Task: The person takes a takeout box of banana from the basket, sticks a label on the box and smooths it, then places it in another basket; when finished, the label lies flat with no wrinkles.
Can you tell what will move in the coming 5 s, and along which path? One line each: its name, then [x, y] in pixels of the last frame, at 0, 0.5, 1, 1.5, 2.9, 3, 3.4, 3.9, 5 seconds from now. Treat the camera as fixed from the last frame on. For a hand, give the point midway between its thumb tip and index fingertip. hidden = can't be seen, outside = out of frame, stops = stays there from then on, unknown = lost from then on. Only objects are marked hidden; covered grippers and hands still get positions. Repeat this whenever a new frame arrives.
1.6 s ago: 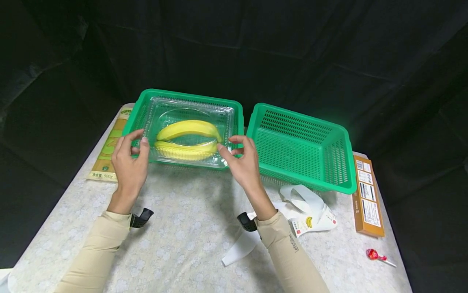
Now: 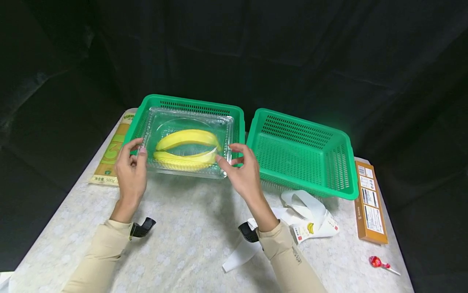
clear plastic takeout box of bananas: [187, 144] [187, 144] [187, 146] [187, 146] [190, 153] [190, 154] [190, 154] [190, 160] [189, 167]
left hand: [157, 144] [158, 144] [156, 145] [157, 145] [157, 147] [157, 147] [158, 147] [155, 151] [158, 156]
right hand: [232, 151] [232, 151] [232, 152] [232, 152] [235, 159] [235, 160] [236, 161] [236, 167] [236, 175]

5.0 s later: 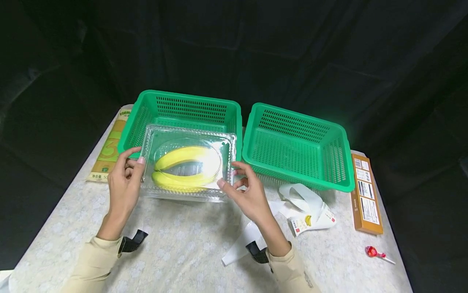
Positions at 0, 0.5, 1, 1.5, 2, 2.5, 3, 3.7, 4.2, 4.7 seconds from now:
clear plastic takeout box of bananas: [187, 164] [187, 164] [187, 170] [187, 174] [190, 183] [190, 197] [192, 203] [192, 200] [192, 194] [192, 194]
left hand: [156, 153] [155, 153] [155, 159] [155, 162] [156, 173] [161, 184] [165, 187] [166, 185] [167, 180] [167, 180]
right hand: [234, 171] [235, 172] [234, 178] [235, 182] [237, 190] [236, 200] [235, 204] [234, 201] [234, 195] [234, 195]

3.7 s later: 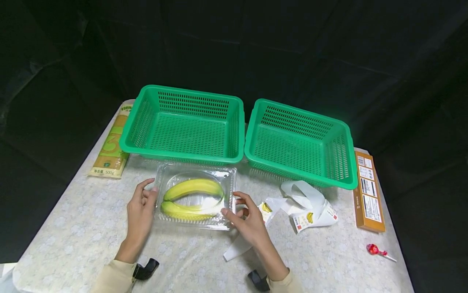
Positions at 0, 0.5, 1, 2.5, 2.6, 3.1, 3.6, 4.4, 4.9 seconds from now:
white banana label sticker: [265, 210] [265, 210] [265, 210] [260, 213] [260, 213] [259, 213] [259, 213] [256, 219] [250, 219]
right hand: [236, 198] [236, 192] [236, 192] [269, 205] [269, 205] [271, 204] [271, 204] [262, 208] [258, 208]

